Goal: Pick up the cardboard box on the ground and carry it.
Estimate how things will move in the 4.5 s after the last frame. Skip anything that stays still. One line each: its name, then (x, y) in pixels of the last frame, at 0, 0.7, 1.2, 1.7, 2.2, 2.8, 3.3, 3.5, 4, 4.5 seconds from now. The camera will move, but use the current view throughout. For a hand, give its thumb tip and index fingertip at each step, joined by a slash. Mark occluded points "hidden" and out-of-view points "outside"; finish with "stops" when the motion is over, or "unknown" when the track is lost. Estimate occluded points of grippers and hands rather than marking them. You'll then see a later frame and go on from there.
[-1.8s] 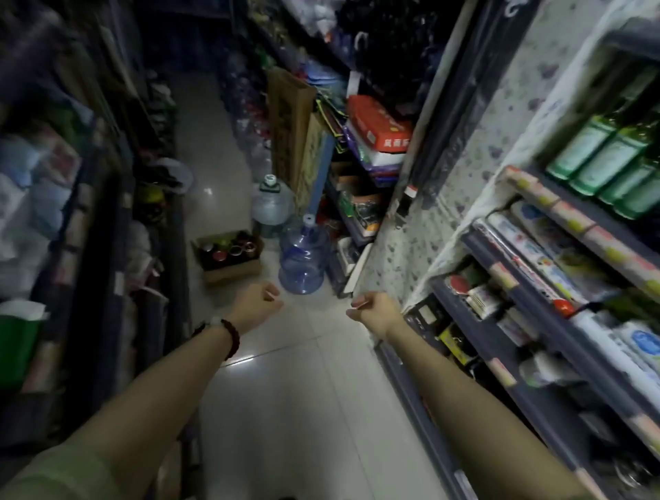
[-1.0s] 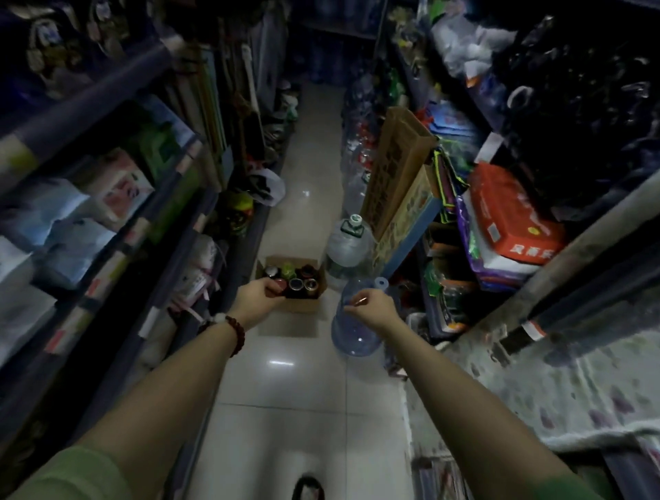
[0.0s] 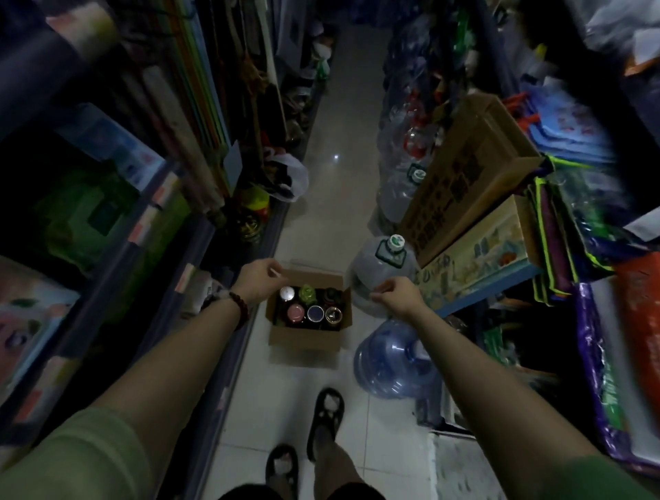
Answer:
open cardboard box: (308, 310) (308, 310) (308, 310) (308, 312) (307, 312) (314, 290) (345, 253) (370, 250) (404, 277) (423, 384)
clear bottle with silver lid: (288, 296) (288, 296) (288, 296) (288, 296) (289, 297) (289, 270) (316, 221) (339, 212) (394, 220) (442, 315)
large clear bottle with black and orange lid: (332, 297) (332, 297) (332, 297) (330, 298) (329, 297) (344, 271) (391, 231) (424, 226) (474, 280) (505, 442)
red cup with black label: (296, 314) (296, 314) (296, 314) (296, 314) (296, 311) (299, 287) (327, 246) (351, 240) (388, 254) (412, 350)
gold thermos: (333, 316) (333, 316) (333, 316) (334, 317) (333, 316) (347, 295) (394, 264) (425, 264) (457, 323) (456, 474)
left hand: (287, 281)/(282, 275) (284, 281)/(281, 278) (285, 292)/(278, 286) (280, 290)/(278, 287) (273, 290)/(276, 292) (270, 259)/(272, 260) (293, 205)/(297, 208) (316, 194)/(320, 198) (378, 192)/(379, 202) (444, 272)/(442, 280)
right hand: (370, 297)/(374, 297) (339, 293)/(343, 295) (342, 301)/(349, 297) (348, 298)/(350, 304) (348, 297)/(346, 308) (367, 273)/(367, 289) (421, 237)/(421, 255) (460, 230)/(455, 254) (521, 297)/(507, 321) outside

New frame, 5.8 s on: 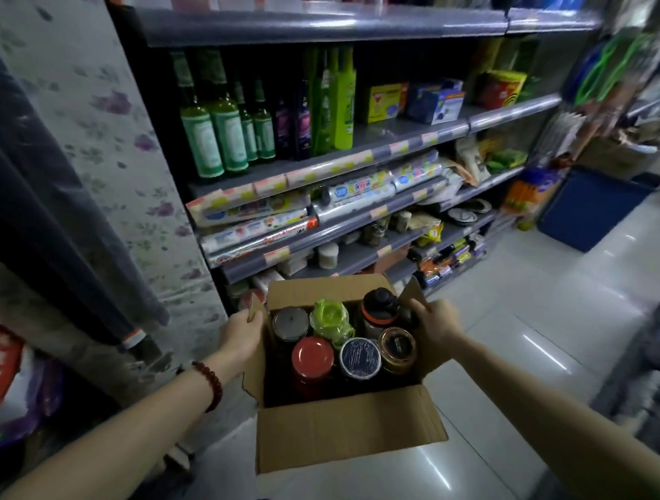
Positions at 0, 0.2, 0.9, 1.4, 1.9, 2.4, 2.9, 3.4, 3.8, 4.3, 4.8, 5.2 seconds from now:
open cardboard box: (340, 369) (356, 349) (440, 317) (486, 306) (522, 299) (505, 273) (479, 256) (464, 266) (460, 305) (453, 361) (439, 429) (422, 459)
clear bottle with silver lid: (291, 329) (315, 305) (424, 269) (474, 257) (511, 254) (494, 235) (470, 228) (468, 249) (474, 300) (483, 379) (467, 459) (447, 489)
large clear bottle with black and orange lid: (378, 312) (395, 299) (486, 288) (540, 289) (571, 277) (541, 249) (494, 225) (458, 230) (441, 266) (419, 330) (406, 412) (395, 445)
red cup with black label: (312, 363) (330, 340) (420, 307) (466, 295) (503, 289) (491, 267) (473, 257) (469, 271) (473, 314) (474, 372) (457, 440) (439, 470)
gold thermos: (396, 350) (409, 337) (491, 326) (538, 324) (572, 310) (547, 277) (506, 248) (473, 245) (455, 274) (430, 322) (413, 392) (400, 425)
left hand: (256, 312)/(254, 329) (281, 287)/(280, 302) (393, 251)/(395, 262) (453, 237)/(448, 249) (483, 241)/(481, 248) (469, 227)/(466, 238) (444, 230)/(441, 239) (448, 260)/(445, 271) (462, 325)/(459, 325) (499, 416)/(490, 414) (489, 496)/(482, 498) outside
right hand: (412, 300)/(422, 324) (430, 290)/(438, 310) (521, 282)/(526, 301) (575, 287)/(573, 305) (608, 270)/(604, 289) (569, 238)/(570, 254) (516, 211)/(521, 224) (471, 211)/(476, 221) (445, 243)/(447, 250) (406, 306)/(417, 302) (389, 390)/(400, 382) (377, 423)/(385, 415)

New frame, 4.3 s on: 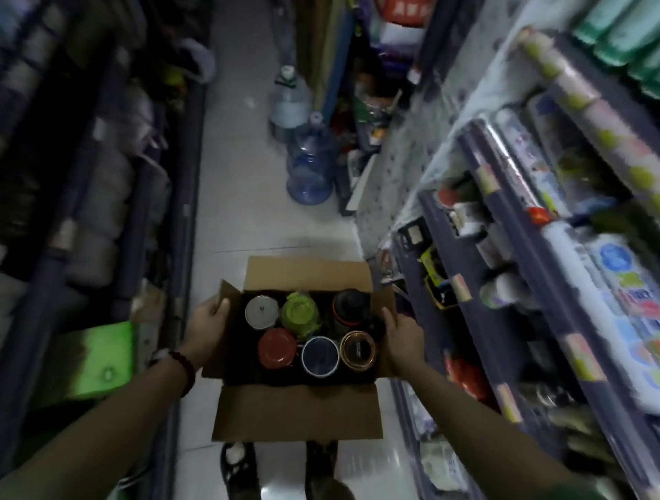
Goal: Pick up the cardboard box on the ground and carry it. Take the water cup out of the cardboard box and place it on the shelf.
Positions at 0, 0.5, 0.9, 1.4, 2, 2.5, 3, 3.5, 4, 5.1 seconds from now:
open cardboard box: (303, 345) (270, 345) (265, 342) (264, 334) (265, 331) stops
clear bottle with silver lid: (262, 314) (233, 327) (234, 333) (236, 327) (235, 323) (237, 319) (236, 321) (235, 320) (238, 310) (391, 108)
large clear bottle with black and orange lid: (351, 310) (296, 311) (284, 317) (283, 315) (284, 312) (280, 313) (283, 312) (282, 312) (282, 303) (464, 134)
red cup with black label: (277, 349) (250, 349) (248, 349) (248, 342) (248, 338) (250, 338) (250, 338) (250, 338) (250, 338) hidden
gold thermos: (358, 350) (308, 338) (295, 338) (290, 334) (293, 330) (292, 331) (292, 331) (292, 331) (292, 331) hidden
left hand: (228, 302)/(236, 305) (203, 322)/(207, 323) (209, 327)/(212, 328) (217, 321)/(221, 319) (213, 318)/(204, 311) (243, 313)/(239, 303) (248, 322)/(239, 306) (246, 318)/(234, 304) (249, 304)/(239, 285) (427, 82)/(395, 36)
right hand: (386, 311)/(387, 336) (320, 306)/(322, 324) (307, 310)/(309, 325) (303, 310)/(303, 323) (302, 307)/(305, 316) (274, 304)/(281, 294) (274, 308)/(286, 299) (277, 302)/(284, 300) (286, 283)/(297, 276) (478, 44)/(493, 86)

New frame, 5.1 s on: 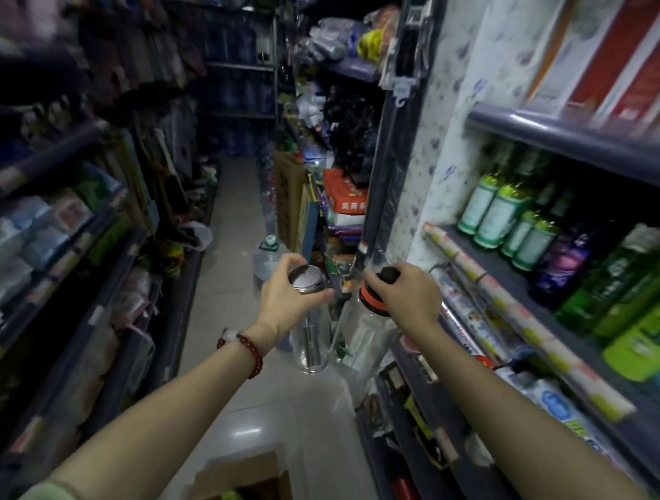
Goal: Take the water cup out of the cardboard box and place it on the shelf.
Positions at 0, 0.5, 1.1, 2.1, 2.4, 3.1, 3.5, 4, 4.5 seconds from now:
clear bottle with silver lid: (309, 320) (368, 249) (484, 166) outside outside outside outside outside outside
large clear bottle with black and orange lid: (367, 330) (430, 271) (592, 181) outside outside outside outside outside outside
left hand: (336, 294)/(311, 267) (410, 225)/(389, 189) (570, 110)/(541, 70) outside outside outside outside outside outside
right hand: (366, 266)/(384, 290) (447, 200)/(478, 223) outside unknown

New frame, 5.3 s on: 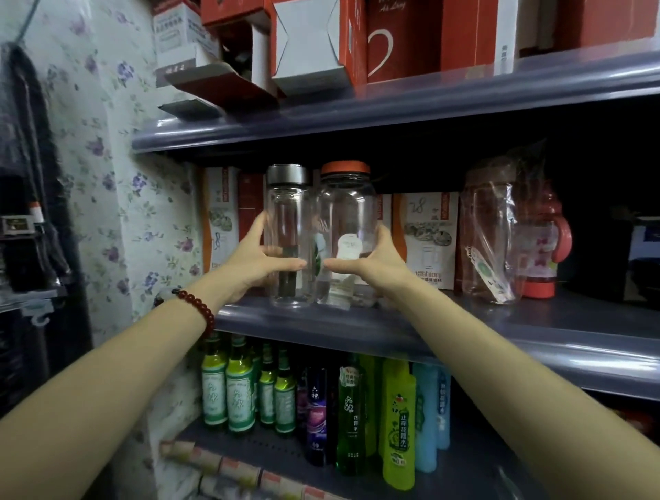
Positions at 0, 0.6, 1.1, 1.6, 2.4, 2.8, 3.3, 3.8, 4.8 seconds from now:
clear bottle with silver lid: (290, 236) (251, 235) (254, 229) stops
large clear bottle with black and orange lid: (345, 234) (304, 233) (308, 227) stops
left hand: (309, 266)/(273, 209) (273, 264)/(238, 231) (240, 341)/(231, 328) outside unknown
right hand: (324, 261)/(375, 219) (291, 280)/(325, 262) (312, 313)/(319, 309) outside outside outside outside outside outside

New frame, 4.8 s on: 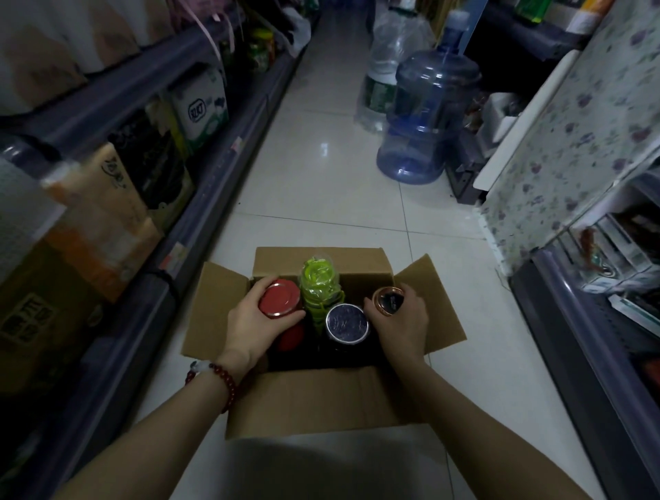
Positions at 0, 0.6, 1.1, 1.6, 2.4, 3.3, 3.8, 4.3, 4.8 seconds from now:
red cup with black label: (283, 312) (300, 188) hidden hidden hidden hidden hidden hidden hidden
gold thermos: (387, 308) (447, 202) hidden hidden hidden hidden hidden hidden hidden
left hand: (305, 315)/(280, 276) (343, 178)/(288, 135) unknown
right hand: (367, 299)/(396, 283) (426, 173)/(466, 157) unknown

